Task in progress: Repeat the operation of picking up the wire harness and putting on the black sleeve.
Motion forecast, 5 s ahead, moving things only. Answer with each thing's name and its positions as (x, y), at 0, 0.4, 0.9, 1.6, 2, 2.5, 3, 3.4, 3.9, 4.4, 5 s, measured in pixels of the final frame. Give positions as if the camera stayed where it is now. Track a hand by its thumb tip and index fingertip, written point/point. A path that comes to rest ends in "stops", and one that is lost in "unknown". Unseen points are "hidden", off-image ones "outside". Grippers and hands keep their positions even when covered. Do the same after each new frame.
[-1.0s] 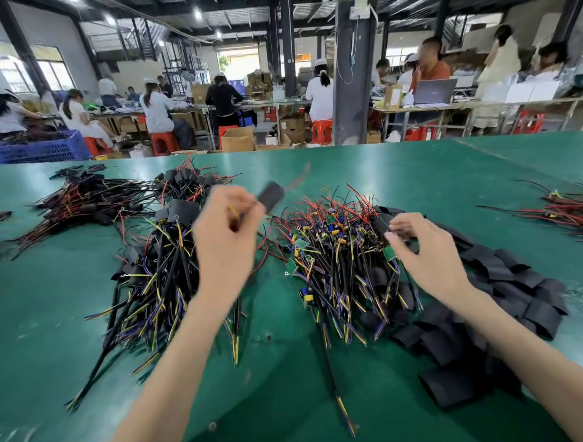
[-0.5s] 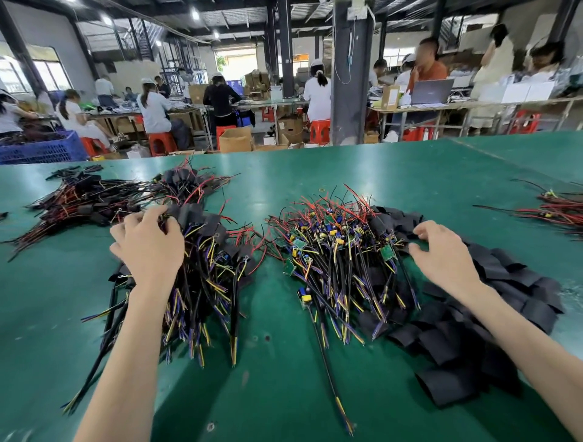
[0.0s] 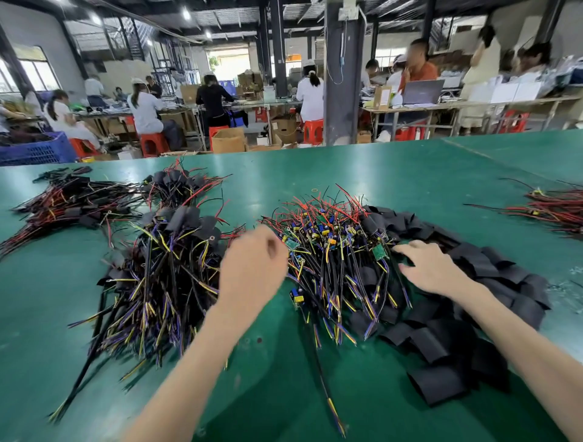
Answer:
wire harness with yellow and blue circuit board: (310, 328) (311, 325) (282, 325) (297, 314) (270, 307) (287, 253) (296, 265) (310, 262) (317, 269) (320, 263) (323, 261)
black sleeve: hidden (406, 252) (405, 257) (368, 235) (333, 269) (358, 246) (348, 255) (327, 273) (364, 237) (348, 253) (343, 258)
left hand: (275, 241)/(273, 244) (319, 287)/(289, 275) (307, 268)/(313, 279) (301, 264)/(310, 266) (285, 257)/(301, 263) (297, 246)/(303, 258) (307, 260)/(311, 269) (309, 270)/(315, 257) (327, 277)/(328, 280) (321, 273)/(324, 258) (316, 267)/(316, 260)
right hand: (398, 263)/(393, 245) (401, 259)/(407, 251) (395, 263)/(398, 249) (361, 240)/(360, 227) (325, 276)/(320, 261) (351, 254)/(352, 238) (343, 265)/(340, 246) (326, 281)/(323, 266) (361, 248)/(358, 229) (348, 267)/(345, 243) (342, 270)/(338, 246)

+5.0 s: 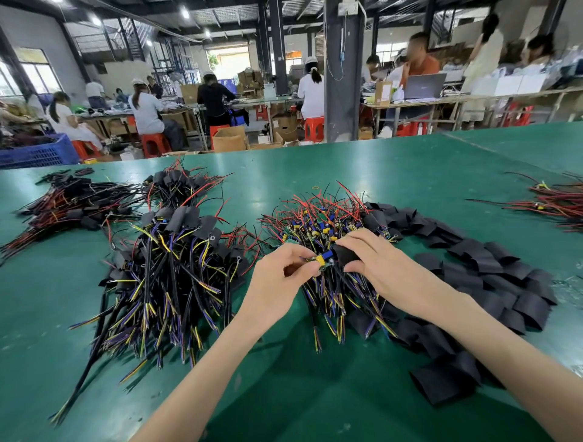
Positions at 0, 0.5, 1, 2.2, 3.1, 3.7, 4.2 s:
wire harness with yellow and blue circuit board: (322, 260) (324, 266) (322, 269) (323, 272) (322, 269) (323, 271) (242, 209)
black sleeve: (343, 256) (345, 264) (338, 267) (337, 272) (336, 270) (334, 273) (254, 197)
left hand: (316, 266)/(316, 258) (320, 270)/(322, 264) (320, 273)/(320, 267) (320, 275)/(316, 267) (318, 271)/(317, 271) (322, 274)/(321, 273) (240, 207)/(233, 196)
right hand: (343, 268)/(339, 244) (342, 271)/(334, 251) (337, 278)/(331, 256) (338, 285)/(329, 252) (332, 277)/(323, 253) (339, 294)/(333, 276) (338, 258)/(339, 223)

